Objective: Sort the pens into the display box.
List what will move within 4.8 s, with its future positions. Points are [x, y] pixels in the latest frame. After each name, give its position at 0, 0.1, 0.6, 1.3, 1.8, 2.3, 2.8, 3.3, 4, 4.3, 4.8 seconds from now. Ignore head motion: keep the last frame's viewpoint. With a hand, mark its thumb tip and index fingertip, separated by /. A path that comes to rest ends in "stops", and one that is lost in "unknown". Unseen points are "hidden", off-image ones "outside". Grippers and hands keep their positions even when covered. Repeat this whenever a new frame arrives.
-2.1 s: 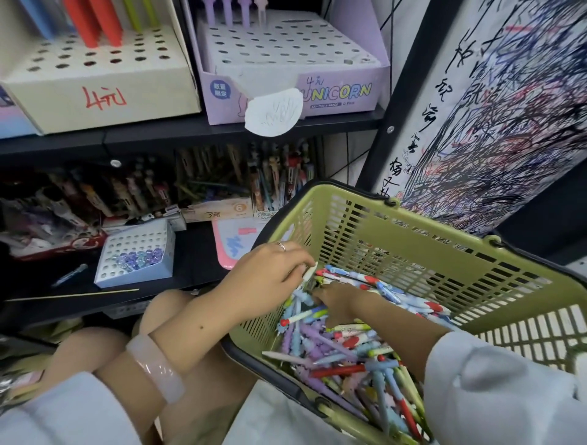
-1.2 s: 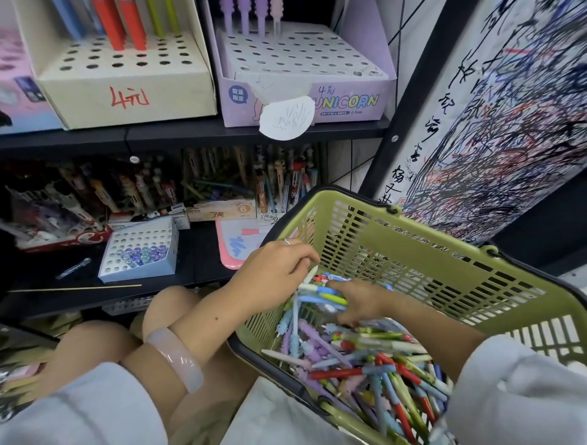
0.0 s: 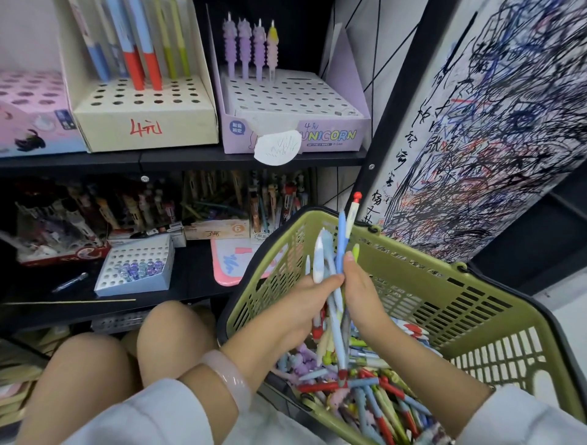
bunch of assorted pens: [334, 284] [332, 284] [322, 284] [274, 242] [220, 216] [54, 130] [62, 129] [55, 126] [16, 123] [11, 122] [15, 126]
green ball-top pen: [349, 289] [348, 291] [337, 305] [293, 249] [268, 179] outside [162, 28] [146, 13] outside stops
white and blue pen with red ball top: [348, 231] [349, 232] [339, 239] [281, 172] [224, 126] outside [36, 15] [52, 7] outside outside [88, 20]
white and blue pen with pink ball top: [340, 257] [339, 256] [325, 262] [279, 205] [219, 172] [12, 57] [33, 83] [25, 78] outside outside outside
light blue unicorn pen: [329, 261] [329, 261] [315, 258] [268, 211] [211, 172] [25, 70] [40, 86] [33, 81] outside stops
light blue unicorn pen: [337, 330] [332, 331] [318, 334] [279, 292] [231, 267] [87, 189] [84, 191] [82, 187] [52, 185] [47, 185] [53, 189]
green and white eraser pen: hidden hidden hidden hidden [233, 238] [81, 163] [88, 129] [81, 139] [48, 139] stops
red, white and blue eraser pen: [318, 280] [317, 279] [307, 281] [257, 237] [202, 211] [28, 127] [37, 136] [31, 132] outside outside outside
left hand: [342, 274]/[348, 279] [344, 281]/[350, 285] [334, 283]/[335, 287] [295, 232]/[294, 238] [245, 201]/[247, 207] [95, 115]/[93, 117] [91, 123]/[93, 125] [90, 120]/[93, 124] [49, 113]/[50, 114] stops
right hand: [342, 250]/[318, 259] [343, 251]/[324, 256] [333, 249]/[313, 264] [318, 266]/[301, 248] [265, 170]/[260, 159] outside [176, 30]/[179, 31] outside outside outside outside

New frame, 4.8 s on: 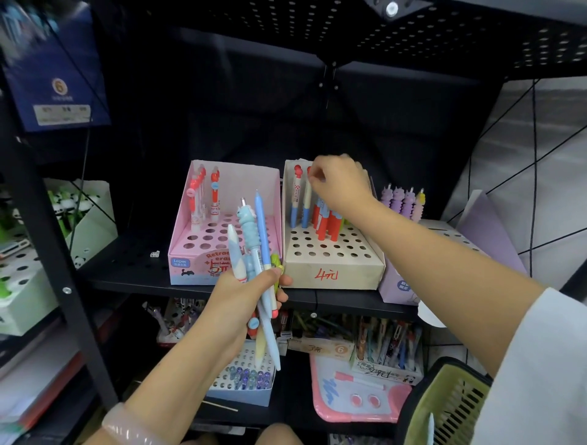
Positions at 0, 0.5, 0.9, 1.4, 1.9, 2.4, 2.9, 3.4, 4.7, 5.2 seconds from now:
bunch of assorted pens: [257, 275] [263, 272] [287, 286] [266, 283] [249, 284] [247, 284] [273, 295] [305, 281] [369, 264] [370, 265]
white and blue pen with pink ball top: [266, 254] [272, 252] [305, 279] [311, 213] [304, 190] [303, 202] stops
light blue unicorn pen: [251, 243] [256, 242] [282, 252] [259, 251] [242, 250] [244, 252] [319, 210] [382, 199] [458, 202] [461, 199]
light blue unicorn pen: [268, 328] [277, 326] [299, 339] [279, 326] [261, 331] [256, 331] [279, 319] [310, 298] [372, 279] [372, 281]
green and white eraser pen: [272, 286] [277, 289] [302, 315] [282, 305] [263, 305] [259, 296] [286, 296] [317, 283] [381, 273] [381, 277]
red, white and blue eraser pen: [242, 280] [249, 277] [273, 282] [249, 277] [232, 282] [232, 283] [260, 280] [292, 263] [357, 249] [358, 251]
left hand: [276, 268]/[281, 271] [282, 262]/[285, 262] [309, 270]/[317, 276] [284, 257]/[290, 267] [267, 264]/[272, 271] [268, 270]/[270, 273] [288, 260]/[298, 272] [318, 251]/[326, 251] [382, 237]/[390, 245] [383, 241]/[392, 250]
right hand: [315, 169]/[311, 169] [285, 215]/[272, 201] [305, 233]/[293, 231] [315, 215]/[307, 210] [295, 207]/[302, 210] [261, 199]/[258, 197] [327, 179]/[318, 182] [395, 169]/[394, 170] [464, 184]/[467, 181] [469, 181]/[471, 178]

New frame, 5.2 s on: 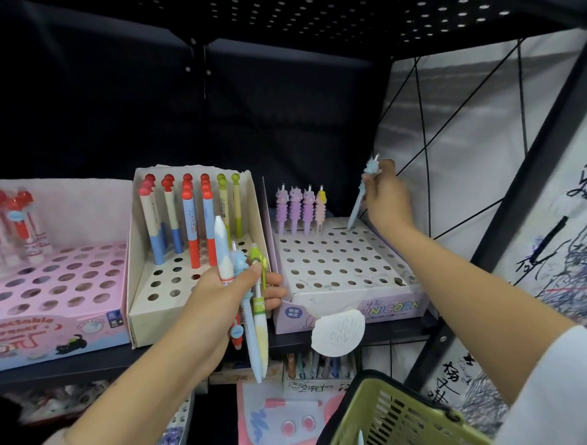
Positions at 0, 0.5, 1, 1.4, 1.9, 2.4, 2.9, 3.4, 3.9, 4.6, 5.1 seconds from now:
bunch of assorted pens: [245, 295] [255, 300] [254, 303] [253, 304] [253, 305] [252, 306] [255, 312] [255, 312] [255, 310] [277, 313] [280, 316]
light blue unicorn pen: [362, 193] [350, 195] [352, 203] [368, 192] [364, 198] [350, 203] [351, 204] [354, 194] [344, 210] hidden hidden
light blue unicorn pen: [248, 317] [255, 323] [255, 326] [254, 327] [254, 328] [254, 329] [256, 334] [255, 333] [256, 333] [267, 344] [269, 347]
purple unicorn pen: [308, 210] [308, 210] [308, 210] [308, 210] [308, 210] [308, 210] [308, 210] [308, 210] [308, 210] [307, 208] [293, 197]
green and white eraser pen: [260, 309] [267, 314] [268, 317] [267, 319] [267, 320] [266, 320] [266, 326] [267, 326] [268, 325] [281, 320] [284, 322]
red, white and blue eraser pen: [227, 280] [243, 285] [240, 288] [238, 290] [239, 291] [238, 291] [241, 294] [240, 295] [240, 295] [273, 280] [276, 283]
left hand: [260, 261]/[272, 271] [273, 269]/[293, 276] [273, 271]/[292, 269] [270, 274]/[290, 275] [270, 276]/[289, 276] [270, 276]/[287, 274] [275, 278]/[287, 276] [275, 279]/[288, 274] [274, 278]/[293, 280] [297, 275]/[301, 277] [299, 279]/[302, 278]
right hand: [366, 172]/[369, 168] [351, 174]/[357, 168] [352, 188]/[354, 186] [374, 173]/[378, 166] [369, 180]/[370, 178] [350, 191]/[352, 190] [353, 192]/[352, 197] [355, 178]/[353, 185] [341, 208]/[344, 215] [305, 197]/[310, 194] [297, 170]/[302, 170]

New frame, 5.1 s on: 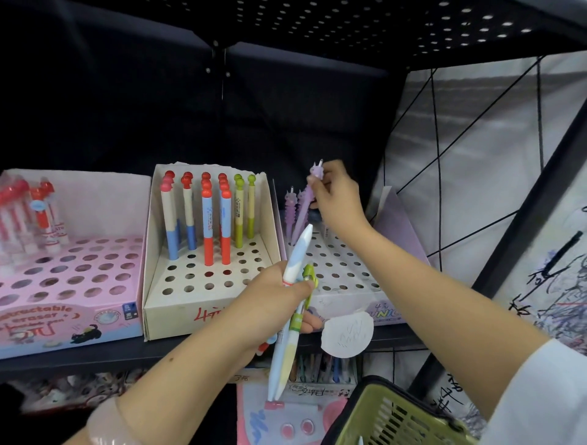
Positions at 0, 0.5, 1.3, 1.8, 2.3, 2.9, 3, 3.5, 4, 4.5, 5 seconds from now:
bunch of assorted pens: [291, 317] [282, 307] [209, 297] [161, 310] [76, 318] outside outside outside hidden hidden hidden
light blue unicorn pen: [280, 347] [280, 328] [222, 314] [175, 330] [94, 329] outside outside outside [298, 194] [376, 208] [365, 216]
purple unicorn pen: [306, 200] [297, 213] stops
green and white eraser pen: [296, 323] [293, 321] [235, 278] [256, 200] [91, 165] [72, 201] [80, 210] [72, 207] stops
red, white and blue eraser pen: [288, 284] [270, 284] [179, 279] [132, 293] [30, 304] outside outside outside [159, 308] [284, 273] [279, 263]
left hand: [312, 281]/[314, 280] [305, 271]/[310, 273] [223, 246]/[237, 242] [170, 257]/[183, 272] [83, 256]/[95, 281] outside outside outside/[7, 295] [203, 284]/[199, 293] [288, 252]/[304, 249] [277, 251]/[285, 254]
right hand: [311, 174]/[315, 174] [294, 196]/[300, 194] [233, 224]/[221, 231] [257, 165]/[266, 164] [104, 116]/[112, 117] [63, 173]/[83, 172] [76, 182]/[94, 184] outside [311, 137]/[310, 149] [386, 181]/[393, 183] [372, 201]/[373, 207]

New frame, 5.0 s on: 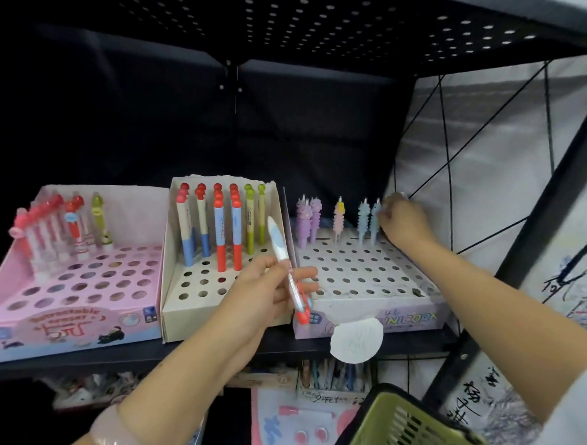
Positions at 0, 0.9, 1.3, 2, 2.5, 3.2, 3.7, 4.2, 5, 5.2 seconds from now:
red, white and blue eraser pen: [287, 270] [165, 205] [69, 221] [68, 235] stops
left hand: [287, 258]/[293, 261] [123, 257]/[146, 262] outside/[15, 264] outside/[14, 283] [290, 434]/[308, 427] outside outside outside outside outside
right hand: [382, 208]/[383, 213] [160, 178]/[174, 184] [68, 191]/[86, 190] [63, 249]/[89, 246] [306, 392]/[296, 400] outside outside outside outside outside

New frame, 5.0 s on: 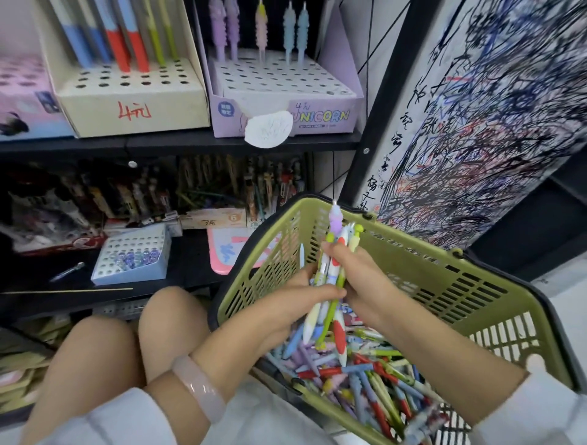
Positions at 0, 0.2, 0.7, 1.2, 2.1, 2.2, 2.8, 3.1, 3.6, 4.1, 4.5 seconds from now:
bunch of assorted pens: [328, 284] [322, 278] [318, 269] [246, 223] [163, 83] [151, 70] [133, 70] [112, 59] [23, 60] outside outside
purple unicorn pen: [334, 234] [324, 226] [325, 214] [289, 201] [240, 12] outside [234, 34] [210, 2] stops
blue and white pen with red spots: [338, 317] [330, 315] [327, 320] [277, 258] [186, 117] [173, 103] [163, 97] [149, 94] [69, 73] outside [6, 10]
left hand: [347, 290]/[339, 267] [346, 285]/[351, 277] [340, 267]/[345, 263] [273, 209]/[275, 202] [196, 73]/[193, 65] [180, 54]/[175, 45] [158, 41]/[160, 36] [141, 36]/[149, 31] [51, 33]/[69, 37] outside outside
right hand: [318, 244]/[314, 246] [312, 226]/[303, 227] [338, 206]/[308, 212] [287, 196]/[274, 193] outside outside [231, 23]/[238, 16] outside/[172, 2] outside/[42, 6] outside [7, 5]/outside

